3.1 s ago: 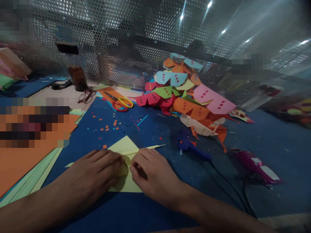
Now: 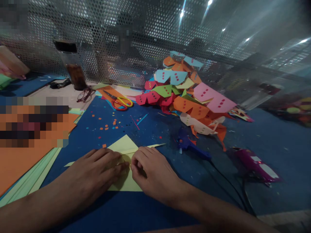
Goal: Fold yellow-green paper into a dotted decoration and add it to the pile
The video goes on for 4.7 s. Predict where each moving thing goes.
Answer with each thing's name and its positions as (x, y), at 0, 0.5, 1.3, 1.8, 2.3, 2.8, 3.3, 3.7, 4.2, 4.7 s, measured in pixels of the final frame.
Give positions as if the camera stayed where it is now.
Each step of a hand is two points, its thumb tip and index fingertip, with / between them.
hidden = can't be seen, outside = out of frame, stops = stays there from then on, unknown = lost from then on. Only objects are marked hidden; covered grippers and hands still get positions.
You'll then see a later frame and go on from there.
left hand: (114, 173)/(127, 172) (115, 174)/(128, 171) (114, 171)/(127, 170) (119, 172)/(127, 169) (121, 171)/(125, 168) (117, 169)/(126, 168) (113, 169)/(123, 171) stops
right hand: (134, 164)/(134, 168) (134, 164)/(134, 168) (135, 163)/(135, 167) (138, 163)/(136, 167) (139, 162)/(136, 166) (137, 165)/(130, 164) (135, 168)/(129, 167) (136, 174)/(133, 173) (135, 175)/(135, 175) (135, 177)/(136, 178)

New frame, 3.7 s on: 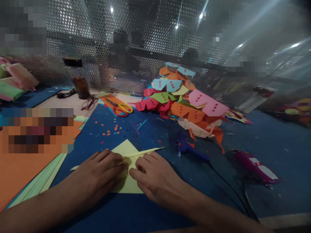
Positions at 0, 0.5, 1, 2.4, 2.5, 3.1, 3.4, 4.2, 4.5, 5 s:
left hand: (113, 173)/(127, 170) (114, 174)/(129, 169) (114, 173)/(127, 170) (114, 173)/(127, 169) (114, 173)/(126, 170) (114, 173)/(127, 169) (115, 175)/(126, 173) (118, 175)/(124, 174) (116, 170)/(121, 172) (117, 168)/(115, 177)
right hand: (136, 177)/(134, 176) (136, 177)/(135, 178) (136, 179)/(136, 180) (137, 175)/(134, 177) (137, 177)/(135, 178) (140, 172)/(136, 176) (138, 160)/(132, 156) (136, 160)/(135, 159) (128, 163)/(126, 163) (126, 164)/(123, 164)

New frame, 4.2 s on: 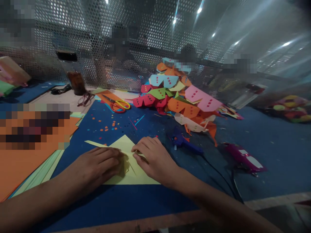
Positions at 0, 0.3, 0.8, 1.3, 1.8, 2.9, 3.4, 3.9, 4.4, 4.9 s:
left hand: (117, 168)/(123, 167) (115, 163)/(121, 165) (116, 162)/(115, 170) (114, 162)/(121, 168) (114, 163)/(118, 169) (115, 163)/(117, 169) stops
right hand: (135, 154)/(133, 153) (127, 157)/(125, 157) (125, 158)/(122, 158) stops

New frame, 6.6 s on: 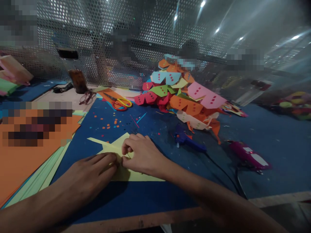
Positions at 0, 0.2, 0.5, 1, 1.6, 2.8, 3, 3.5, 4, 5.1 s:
left hand: (110, 172)/(118, 171) (110, 175)/(118, 172) (108, 176)/(118, 172) (111, 174)/(115, 174) (110, 176)/(116, 179) (114, 178)/(118, 177) (114, 174)/(120, 171) (116, 173)/(121, 173) (118, 178)/(127, 170) (120, 176)/(122, 175)
right hand: (123, 159)/(125, 155) (124, 157)/(125, 155) (124, 157)/(125, 155) (124, 156)/(125, 155) (126, 155)/(126, 154) (126, 154)/(126, 154) (127, 153)/(125, 154) (128, 153)/(126, 154) (127, 154)/(125, 154) (130, 148)/(130, 148)

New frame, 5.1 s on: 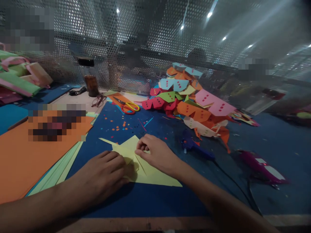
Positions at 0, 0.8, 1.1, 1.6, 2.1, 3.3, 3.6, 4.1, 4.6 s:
folded yellow-green paper: (133, 164) (132, 164) (133, 160) (134, 168) (134, 167) (134, 174) (132, 170) stops
left hand: (128, 177)/(130, 177) (117, 144)/(119, 147) (115, 132)/(116, 130) (128, 137)/(117, 144) (124, 145)/(124, 146) (133, 133)/(128, 139) (135, 137)/(126, 142) (137, 139)/(130, 143) (137, 143)/(128, 144)
right hand: (137, 151)/(138, 151) (139, 152)/(137, 149) (140, 141)/(139, 140) (134, 146)/(134, 147) (136, 146)/(138, 148) (130, 151)/(137, 151) (134, 142)/(139, 145) (131, 139)/(135, 138) (129, 136)/(133, 136)

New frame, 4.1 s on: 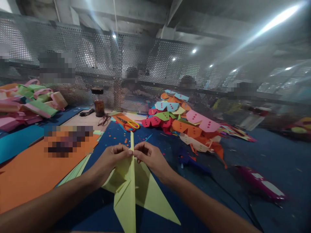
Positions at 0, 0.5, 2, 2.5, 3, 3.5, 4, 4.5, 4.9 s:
left hand: (136, 151)/(131, 157) (136, 155)/(129, 157) (135, 159)/(130, 159) (134, 158)/(129, 161) (134, 159)/(128, 162) (130, 152)/(132, 158) (133, 157)/(129, 159) (134, 154)/(133, 160) (135, 160)/(131, 162)
right hand: (131, 151)/(135, 152) (130, 149)/(133, 150) (133, 155)/(132, 155) (131, 155)/(132, 155) (131, 155)/(130, 156) (134, 154)/(131, 156) (134, 154)/(130, 156) (135, 154)/(134, 154) (133, 156)/(132, 157)

